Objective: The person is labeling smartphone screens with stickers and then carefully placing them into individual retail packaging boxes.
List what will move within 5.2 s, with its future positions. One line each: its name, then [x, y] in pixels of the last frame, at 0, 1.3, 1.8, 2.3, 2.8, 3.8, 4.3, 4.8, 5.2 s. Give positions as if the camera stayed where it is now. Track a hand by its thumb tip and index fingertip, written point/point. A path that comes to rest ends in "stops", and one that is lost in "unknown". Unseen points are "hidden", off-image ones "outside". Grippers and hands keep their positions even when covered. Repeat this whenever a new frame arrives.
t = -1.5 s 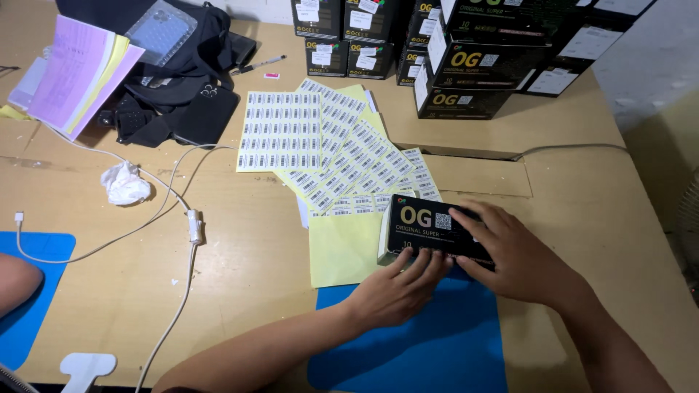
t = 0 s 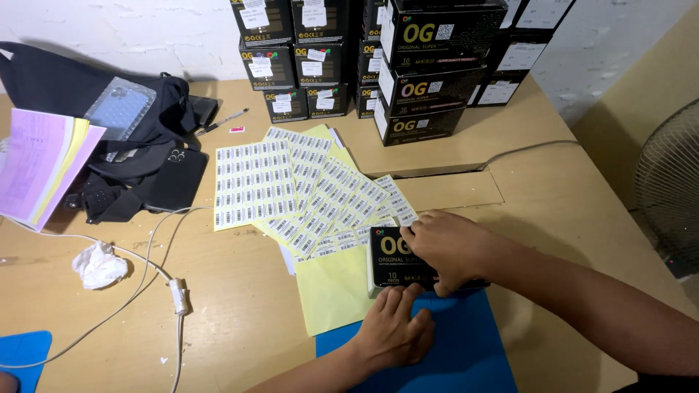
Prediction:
left hand: [433, 324]/[423, 315] [434, 330]/[418, 314] [422, 315]/[414, 308] [422, 315]/[417, 306] [419, 315]/[424, 293] [370, 268]/[366, 265] [362, 269]/[360, 274] [363, 271]/[361, 274] [370, 269]/[364, 274]
right hand: [433, 292]/[400, 231] [418, 293]/[414, 250] [434, 230]/[413, 209] [444, 174]/[454, 179] [426, 228]/[422, 212] [486, 268]/[461, 206] [577, 366]/[566, 363] [571, 390]/[540, 389] [420, 310]/[406, 227]

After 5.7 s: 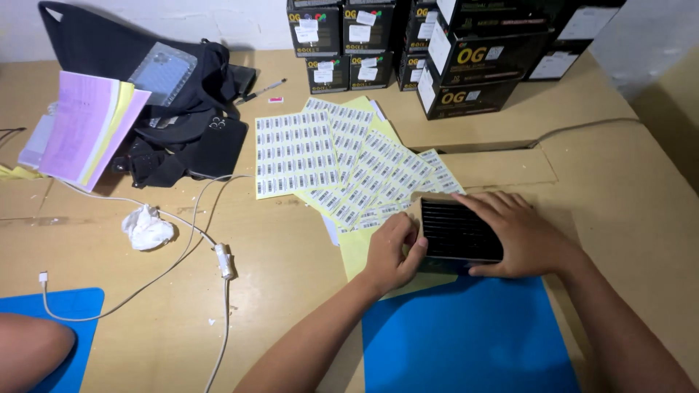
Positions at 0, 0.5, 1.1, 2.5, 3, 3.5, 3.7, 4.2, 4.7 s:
black OG cardboard box: [464, 235] [455, 238] [448, 241] [457, 244] [470, 240] [478, 245] [478, 240] [503, 226] [561, 193]
stack of black screen sleeves: [457, 231] [457, 226] [458, 227] [459, 227] [463, 234] [467, 243] [468, 229] [513, 217] hidden
left hand: [425, 237]/[413, 242] [422, 236]/[414, 240] [429, 263]/[416, 243] [433, 258]/[428, 229] [428, 263]/[423, 235] [419, 221]/[415, 202] [423, 206]/[418, 204] [412, 212]/[420, 235] [438, 251]/[439, 226]
right hand: [466, 273]/[454, 196] [460, 278]/[450, 195] [459, 282]/[449, 199] [455, 272]/[454, 194] [466, 277]/[465, 202] [475, 284]/[479, 210] [481, 273]/[481, 201] [509, 259]/[522, 188] [614, 196]/[563, 173]

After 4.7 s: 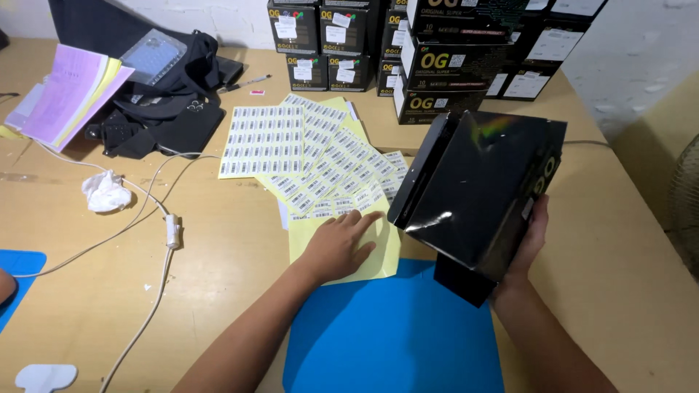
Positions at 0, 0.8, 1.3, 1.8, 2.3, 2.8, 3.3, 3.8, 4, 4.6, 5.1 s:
black OG cardboard box: [486, 191] [469, 205] [429, 204] [419, 207] [393, 194] [387, 188] [334, 158] [401, 197] [411, 204] [403, 201] [473, 163]
stack of black screen sleeves: hidden hidden hidden hidden [447, 230] [442, 225] [460, 200] [520, 207] [523, 209] [513, 211] [513, 211]
single black screen sleeve: hidden hidden hidden hidden [447, 228] [443, 222] [470, 196] [532, 195] [533, 197] [523, 203] [523, 203]
mostly used yellow sticker sheet: [349, 242] [324, 236] [348, 234] [337, 236] [334, 243] [320, 241] [338, 238] [325, 239] [331, 233] [322, 225] [354, 226]
left hand: [372, 247]/[378, 223] [380, 241]/[380, 237] [400, 278]/[365, 190] [401, 267]/[365, 204] [367, 223]/[358, 210] [369, 222]/[346, 211] [304, 185]/[325, 187] [378, 238]/[356, 204] [390, 250]/[367, 207] [383, 257]/[351, 206] [404, 269]/[375, 210]
right hand: [532, 195]/[491, 172] [459, 215]/[433, 211] [490, 209]/[435, 195] [471, 233]/[428, 209] [450, 212]/[419, 204] [450, 192]/[416, 200] [482, 176]/[458, 190] [534, 173]/[530, 190] [538, 165]/[535, 187] [524, 182]/[522, 179] [471, 213]/[469, 226]

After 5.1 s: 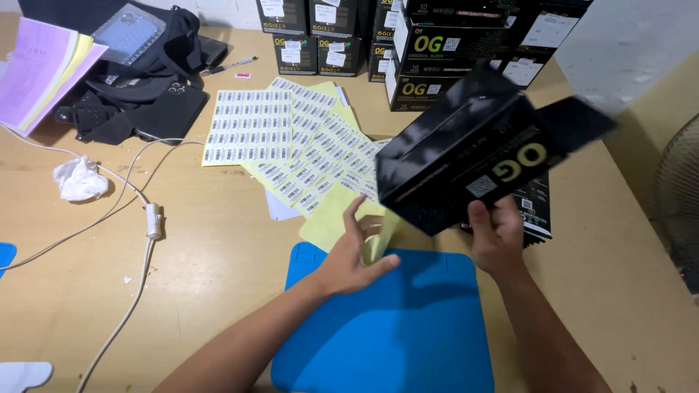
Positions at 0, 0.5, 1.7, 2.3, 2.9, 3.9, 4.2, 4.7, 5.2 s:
black OG cardboard box: [470, 153] [441, 144] [282, 155] [290, 164] [283, 154] [305, 171] [307, 175] [306, 184] [306, 184]
single black screen sleeve: [534, 202] [534, 202] [534, 202] [534, 202] [534, 202] [534, 202] [534, 202] [534, 202] [547, 178]
mostly used yellow sticker sheet: [347, 218] [369, 232] [366, 247] [377, 225] [383, 200] [391, 205] [392, 202] [395, 202] [401, 199]
left hand: [399, 261]/[369, 201] [410, 299]/[406, 254] [300, 193]/[307, 182] [383, 259]/[383, 232] [291, 196]/[304, 172] [322, 215]/[323, 209] [337, 218]/[331, 209] [398, 277]/[400, 244] [392, 258]/[391, 237]
right hand: [467, 204]/[465, 217] [442, 200]/[458, 205] [407, 249]/[405, 237] [411, 229]/[407, 212] [396, 237]/[400, 218] [399, 238]/[398, 218] [406, 227]/[400, 210] [515, 168]/[519, 160] [556, 161]/[564, 164]

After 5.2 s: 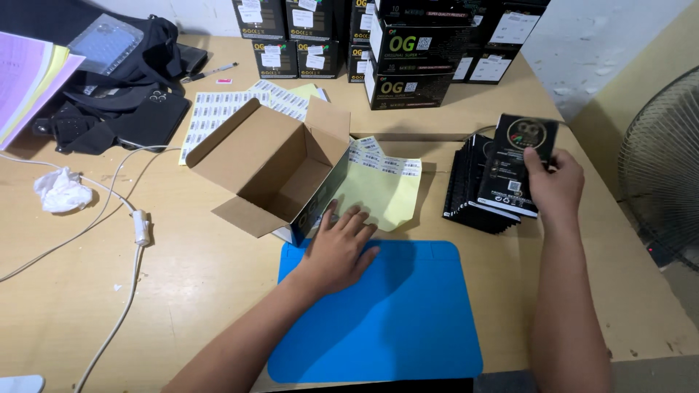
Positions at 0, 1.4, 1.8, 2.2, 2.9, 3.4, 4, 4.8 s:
single black screen sleeve: [518, 164] [386, 227] [365, 230] [345, 215] stops
phone screen with orange flex cable: hidden [422, 194] [442, 201] [416, 216] [389, 167] [381, 177] [398, 165] [435, 138]
mostly used yellow sticker sheet: [384, 191] [363, 167] stops
left hand: [379, 250]/[377, 230] [387, 256]/[370, 195] [383, 246]/[367, 211] [385, 247]/[391, 236] [385, 235]/[391, 236] [368, 236]/[380, 262] [388, 242]/[392, 231] [412, 291]/[418, 277]
right hand: [528, 150]/[535, 153] [450, 183]/[444, 193] [502, 164]/[482, 176] [452, 192]/[439, 196] [401, 223]/[393, 226] [404, 221]/[393, 226] [400, 230]/[399, 231] [444, 187]/[432, 177]

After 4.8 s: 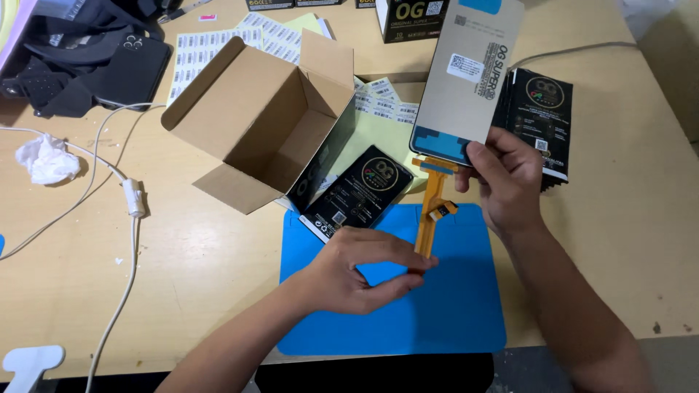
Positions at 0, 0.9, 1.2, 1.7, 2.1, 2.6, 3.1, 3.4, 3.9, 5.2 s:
phone screen with orange flex cable: [466, 79] [442, 92] [433, 98] [426, 105] [430, 104] [432, 106] [428, 108] [400, 125] [381, 159] [371, 141]
left hand: [429, 283]/[438, 268] [398, 233]/[384, 217] [397, 250]/[410, 211] [404, 243]/[412, 237] [415, 233]/[408, 245] [411, 234]/[406, 243] [411, 234]/[403, 249] [356, 274]/[401, 232] [378, 207]/[393, 205] [307, 167]/[309, 149]
right hand: [474, 145]/[459, 130] [444, 169]/[434, 164] [435, 181]/[428, 173] [431, 186]/[423, 172] [433, 187]/[423, 175] [433, 192]/[423, 182] [431, 191]/[420, 181] [414, 200]/[404, 195] [422, 188]/[398, 197] [455, 158]/[449, 147]

